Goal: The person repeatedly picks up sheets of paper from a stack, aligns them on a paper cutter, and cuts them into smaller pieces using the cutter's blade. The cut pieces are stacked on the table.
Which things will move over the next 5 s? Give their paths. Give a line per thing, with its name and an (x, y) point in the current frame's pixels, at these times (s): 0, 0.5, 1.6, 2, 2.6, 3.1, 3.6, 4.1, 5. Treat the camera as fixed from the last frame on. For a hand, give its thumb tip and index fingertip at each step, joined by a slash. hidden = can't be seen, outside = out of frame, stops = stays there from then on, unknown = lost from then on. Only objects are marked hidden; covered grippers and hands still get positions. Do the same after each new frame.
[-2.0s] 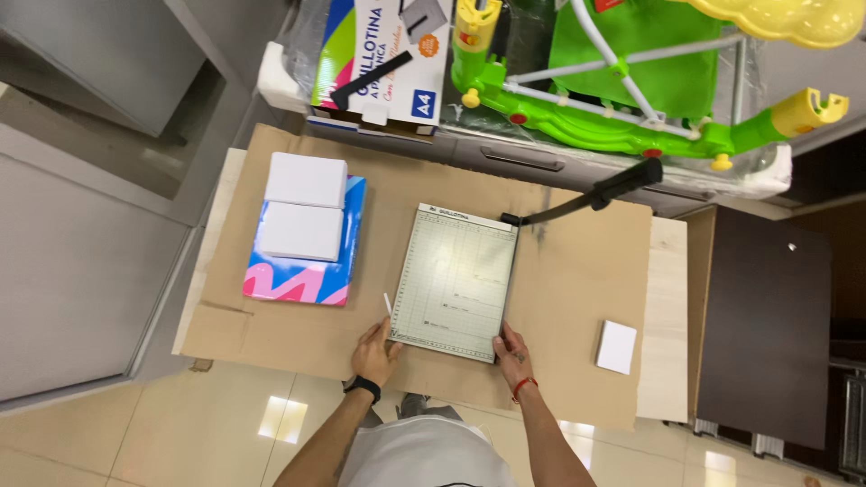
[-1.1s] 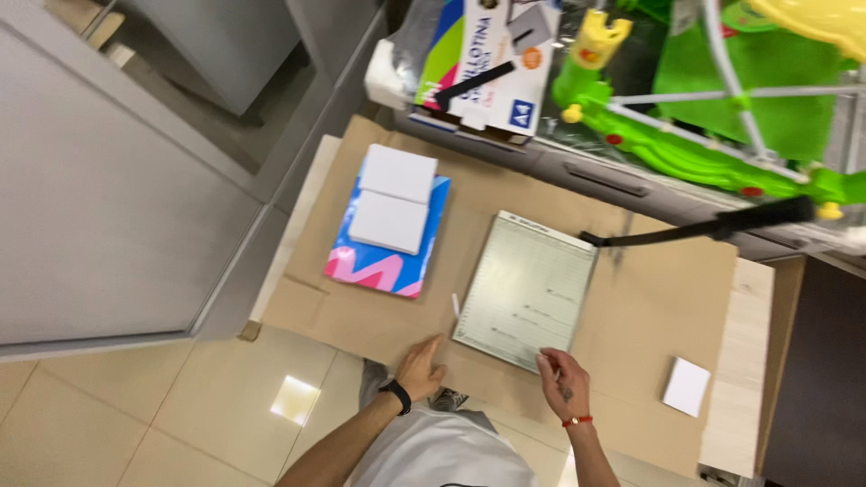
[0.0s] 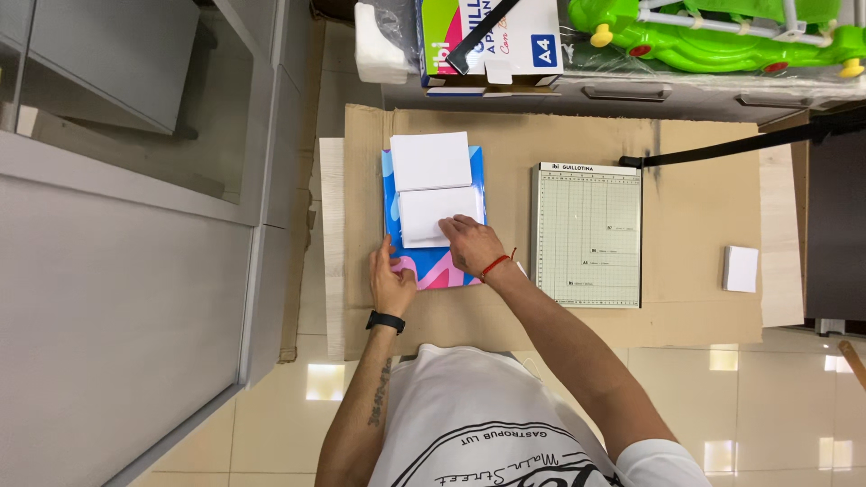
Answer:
white paper sheets: (437, 214) (437, 208) (436, 211) (435, 212) (498, 226) (583, 274) (615, 267) (611, 258) (626, 211)
left hand: (405, 274)/(388, 235) (403, 271)/(388, 235) (402, 270)/(384, 242) (402, 271)/(384, 244) (458, 279)/(445, 249) (560, 280)/(558, 286) (599, 266)/(612, 256) (600, 262)/(611, 252) (634, 219)/(641, 200)
right hand: (450, 240)/(440, 224) (449, 234)/(443, 215) (446, 241)/(439, 213) (447, 245)/(440, 214) (515, 237)/(521, 209) (592, 286)/(599, 271) (652, 274)/(648, 264) (644, 259)/(635, 251) (646, 217)/(645, 218)

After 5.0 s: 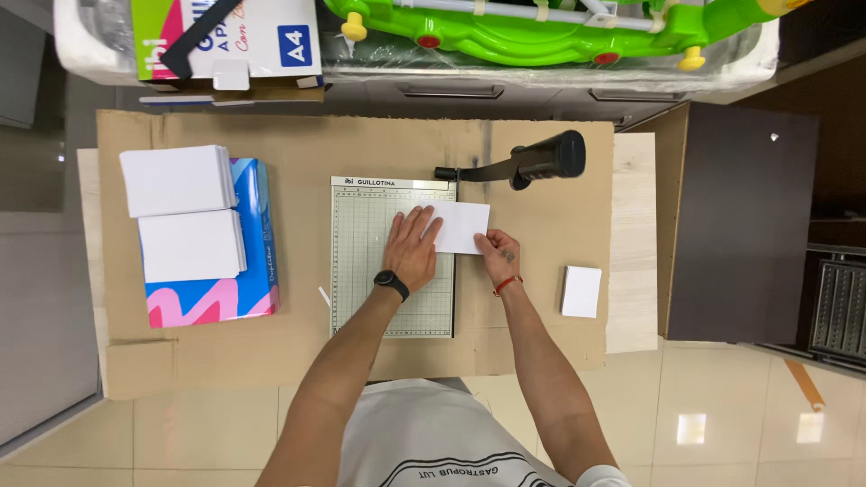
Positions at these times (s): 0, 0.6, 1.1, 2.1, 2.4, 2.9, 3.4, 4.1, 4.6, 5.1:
black paper cutter blade arm: (514, 166) (514, 166) (514, 166) (513, 153) (478, 273) (460, 284) (488, 277) (517, 166) stops
white paper sheets: (449, 226) (452, 224) (454, 224) (462, 216) (463, 217) (458, 219) (455, 210) (467, 229) (478, 226) (478, 226)
left hand: (433, 242)/(442, 219) (442, 240)/(445, 220) (444, 239)/(445, 219) (448, 235)/(458, 211) (449, 236)/(457, 212) (455, 241)/(457, 217) (455, 236)/(458, 211) (468, 251)/(469, 224) (462, 253)/(463, 222) (440, 273)/(444, 239)
right hand: (472, 233)/(473, 233) (475, 226)/(473, 232) (476, 227)/(474, 233) (503, 150)/(554, 110) (475, 349)/(493, 344) (452, 348)/(455, 365) (524, 325)/(475, 347) (472, 249)/(472, 248) (514, 287)/(515, 291) (465, 337)/(466, 338)

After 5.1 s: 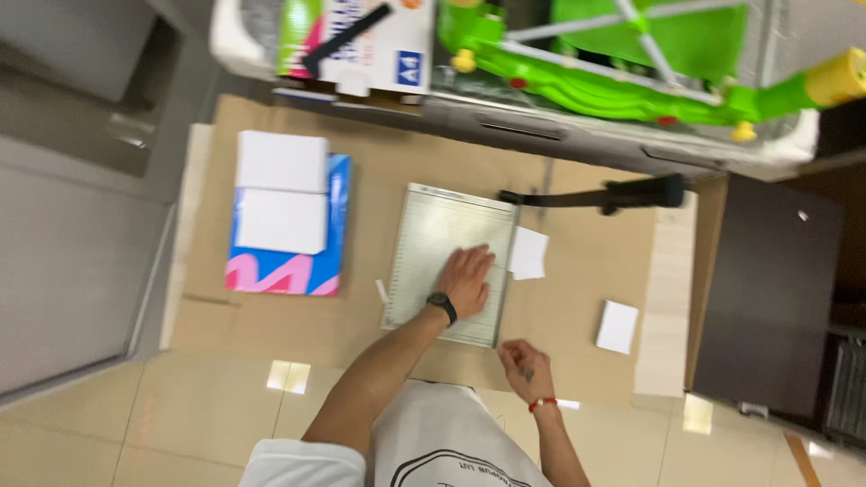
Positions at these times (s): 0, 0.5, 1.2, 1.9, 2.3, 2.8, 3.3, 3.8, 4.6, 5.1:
white paper sheets: (281, 221) (281, 221) (268, 208) (268, 210) (271, 208) (349, 231) (425, 296) (437, 290) (501, 248) (504, 246)
left hand: (486, 285)/(494, 255) (324, 320)/(324, 302) (305, 314)/(311, 301) (295, 314)/(301, 301) (298, 316)/(303, 304) (330, 279)/(330, 258) (397, 282)/(401, 282) (408, 279)/(415, 279) (481, 251)/(492, 236) (484, 252)/(494, 235)
right hand: (501, 349)/(500, 350) (297, 249)/(299, 241) (283, 236)/(279, 218) (285, 248)/(279, 212) (290, 242)/(287, 214) (345, 257)/(345, 248) (446, 305)/(458, 306) (458, 298)/(456, 293) (516, 262)/(515, 263) (517, 259)/(515, 260)

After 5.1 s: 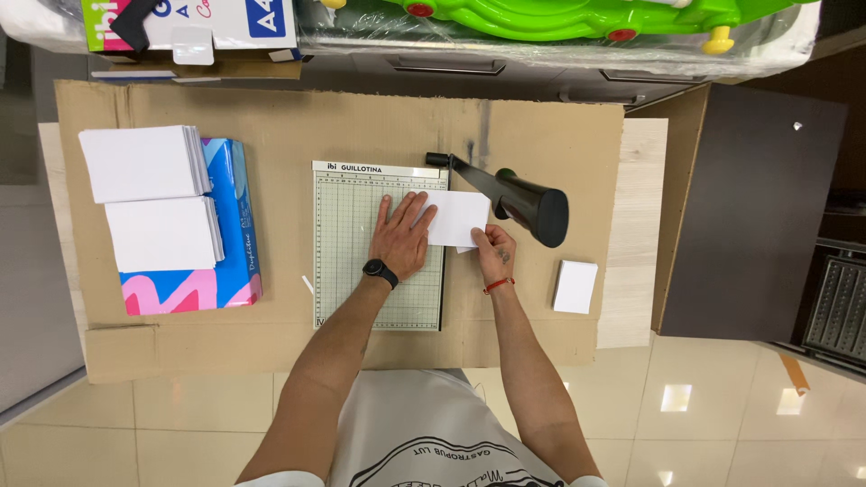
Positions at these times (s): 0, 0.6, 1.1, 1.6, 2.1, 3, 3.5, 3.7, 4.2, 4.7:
black paper cutter blade arm: (501, 193) (501, 193) (475, 255) (446, 288) (486, 288) (489, 208) stops
white paper sheets: (451, 218) (453, 219) (448, 218) (438, 222) (442, 218) (466, 229) (466, 218) stops
white paper sheets: (161, 234) (161, 234) (161, 234) (161, 234) (161, 234) (161, 234) (161, 234) (161, 234) (161, 234) (169, 215)
left hand: (427, 229)/(437, 207) (433, 231)/(440, 206) (434, 230)/(440, 204) (437, 237)/(442, 210) (439, 232)/(442, 205) (442, 243)/(447, 214) (426, 258)/(430, 227) (375, 303)/(377, 278) (239, 323)/(236, 306) (229, 313)/(228, 298)
right hand: (471, 226)/(470, 227) (492, 232)/(503, 228) (477, 282)/(492, 289) (432, 366)/(448, 367) (533, 377)/(472, 344) (487, 240)/(486, 241) (442, 318)/(444, 315) (386, 306)/(389, 301) (188, 265)/(165, 233) (207, 240)/(194, 225)

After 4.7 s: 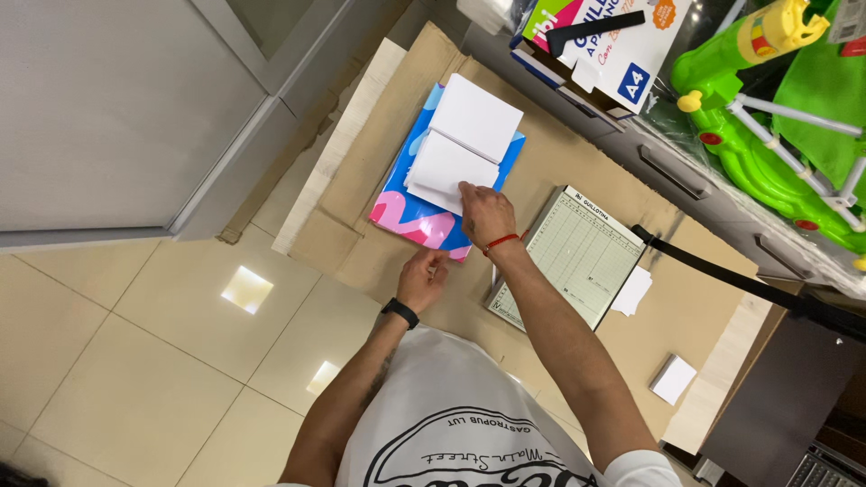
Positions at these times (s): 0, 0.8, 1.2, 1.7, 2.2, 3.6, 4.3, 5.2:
black paper cutter blade arm: (771, 294) (771, 294) (771, 294) (771, 294) (771, 294) (771, 294) (771, 294) (819, 332)
white paper sheets: (452, 169) (450, 166) (462, 159) (543, 261) (563, 309) (628, 288) (616, 288) (637, 288)
left hand: (444, 267)/(449, 255) (442, 263)/(445, 254) (444, 266)/(451, 257) (514, 266)/(511, 266) (544, 291)/(552, 289) (614, 289)/(625, 277) (610, 291)/(619, 277) (617, 291)/(628, 276)
right hand: (467, 204)/(461, 186) (453, 207)/(462, 178) (485, 195)/(482, 170) (529, 273)/(535, 262) (573, 324)/(577, 313) (630, 304)/(629, 308) (618, 299)/(606, 308) (814, 333)/(832, 356)

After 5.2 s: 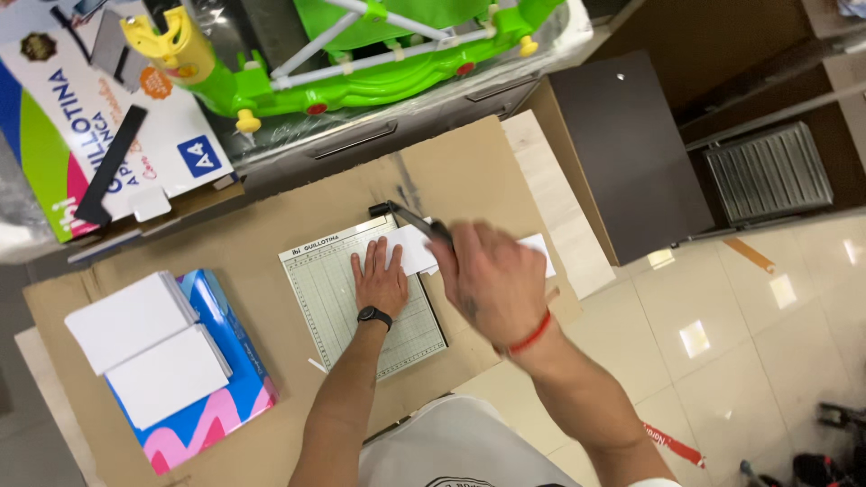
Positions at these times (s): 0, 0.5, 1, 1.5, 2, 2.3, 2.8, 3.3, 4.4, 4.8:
black paper cutter blade arm: (436, 233) (441, 304) (438, 293) (454, 310) (435, 208) stops
white paper sheets: (409, 250) (410, 246) (403, 248) (406, 250) (411, 245) (410, 258) (428, 247) stops
white paper sheets: (166, 376) (166, 376) (166, 376) (166, 376) (166, 376) (166, 376) (166, 376) (166, 376) (155, 371) (149, 378)
left hand: (402, 267)/(400, 245) (405, 262)/(403, 240) (413, 262)/(405, 240) (414, 262)/(407, 240) (418, 264)/(410, 242) (413, 270)/(411, 244) (410, 277)/(407, 252) (408, 311)/(401, 284) (228, 462)/(220, 444) (231, 452)/(224, 434)
right hand: (427, 244)/(456, 245) (462, 370)/(476, 376) (462, 351)/(462, 376) (482, 340)/(468, 372) (437, 257)/(441, 266) (418, 263)/(418, 258) (456, 257)/(458, 260) (433, 325)/(434, 325) (188, 386)/(180, 376) (180, 404)/(171, 380)

